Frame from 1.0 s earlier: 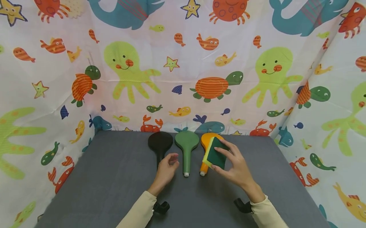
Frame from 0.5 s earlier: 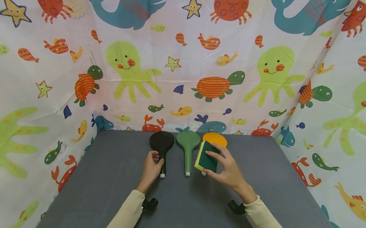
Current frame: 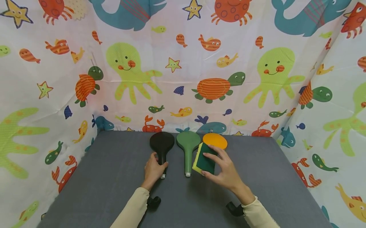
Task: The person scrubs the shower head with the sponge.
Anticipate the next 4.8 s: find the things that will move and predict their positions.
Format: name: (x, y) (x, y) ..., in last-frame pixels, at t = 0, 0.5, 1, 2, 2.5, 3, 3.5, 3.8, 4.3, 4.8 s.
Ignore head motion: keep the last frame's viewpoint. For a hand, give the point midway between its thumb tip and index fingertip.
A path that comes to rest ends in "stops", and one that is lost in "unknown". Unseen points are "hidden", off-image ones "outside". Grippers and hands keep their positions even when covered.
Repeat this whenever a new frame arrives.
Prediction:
black shower head: (162, 148) (161, 149) (161, 148) (172, 136) (183, 139) (185, 140) stops
green and yellow sponge: (205, 159) (206, 159) (206, 158) (204, 151) (199, 151) (197, 151) (205, 146) (206, 145) (199, 151) (211, 146)
left hand: (163, 156) (160, 157) (160, 157) (170, 150) (178, 155) (182, 157) (180, 158) stops
right hand: (204, 163) (205, 163) (206, 162) (204, 155) (197, 155) (195, 155) (202, 149) (204, 147) (198, 154) (209, 149)

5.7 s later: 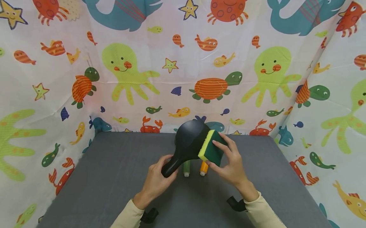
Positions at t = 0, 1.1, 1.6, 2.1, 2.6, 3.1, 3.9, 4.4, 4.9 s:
black shower head: (187, 145) (189, 150) (190, 151) (192, 155) (190, 156) (193, 157) (189, 158) (187, 163) (189, 165)
green and yellow sponge: (213, 148) (214, 150) (212, 150) (215, 147) (210, 152) (212, 147) (204, 153) (200, 150) (201, 147)
left hand: (177, 163) (178, 168) (178, 168) (179, 170) (180, 171) (182, 171) stops
right hand: (212, 150) (212, 153) (211, 154) (213, 150) (208, 155) (210, 149) (202, 156) (197, 153) (197, 149)

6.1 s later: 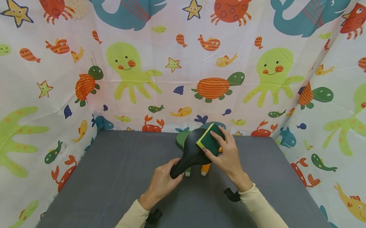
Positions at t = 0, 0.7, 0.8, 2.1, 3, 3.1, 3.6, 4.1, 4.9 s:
black shower head: (192, 151) (187, 143) (188, 142) (188, 137) (188, 141) (188, 140) (189, 139) (188, 138) (185, 136)
green and yellow sponge: (210, 140) (199, 150) (201, 149) (210, 140) (202, 148) (204, 147) (203, 147) (196, 155) (191, 164)
left hand: (183, 165) (185, 160) (185, 159) (187, 157) (184, 153) (184, 154) (185, 155) (184, 153) (182, 148)
right hand: (208, 141) (197, 153) (200, 152) (208, 144) (201, 151) (202, 150) (201, 151) (195, 160) (189, 170)

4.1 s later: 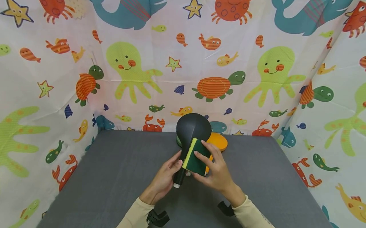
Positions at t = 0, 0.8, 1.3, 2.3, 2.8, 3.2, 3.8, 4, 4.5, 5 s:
green and yellow sponge: (196, 156) (191, 166) (189, 171) (193, 162) (191, 166) (194, 158) (190, 169) (191, 168) (194, 158) (192, 165)
right hand: (195, 161) (190, 171) (187, 176) (191, 168) (188, 172) (191, 164) (187, 175) (188, 175) (191, 164) (190, 171)

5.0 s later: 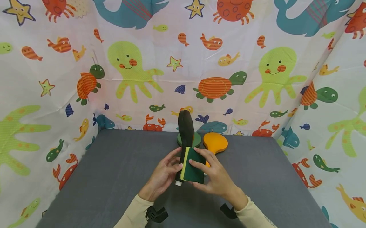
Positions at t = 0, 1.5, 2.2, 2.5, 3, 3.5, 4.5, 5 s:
black shower head: (186, 137) (186, 136) (186, 137) (190, 138) (190, 140) (190, 146) (189, 149) (190, 152)
green and yellow sponge: (193, 165) (194, 161) (190, 169) (194, 163) (201, 154) (207, 147) (210, 152) (217, 147)
left hand: (184, 156) (184, 155) (183, 154) (185, 156) (185, 158) (181, 163) (178, 165) (176, 168)
right hand: (191, 171) (191, 168) (187, 175) (191, 169) (198, 159) (205, 152) (208, 156) (217, 150)

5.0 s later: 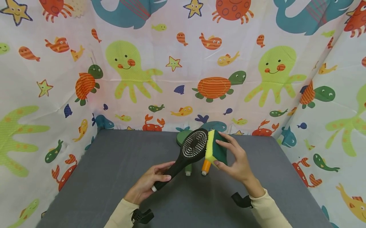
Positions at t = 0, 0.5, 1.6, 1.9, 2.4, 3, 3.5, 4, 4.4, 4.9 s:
black shower head: (189, 152) (193, 154) (188, 145) (188, 145) (188, 144) (190, 145) (191, 144) (190, 147) stops
green and yellow sponge: (216, 148) (222, 145) (215, 144) (216, 142) (209, 149) (211, 145) (206, 150) (209, 144) (204, 148) (208, 145)
left hand: (175, 168) (176, 170) (178, 162) (178, 162) (179, 161) (180, 163) (182, 162) stops
right hand: (217, 150) (222, 145) (213, 147) (214, 145) (207, 152) (209, 148) (203, 153) (206, 148) (202, 151) (205, 148)

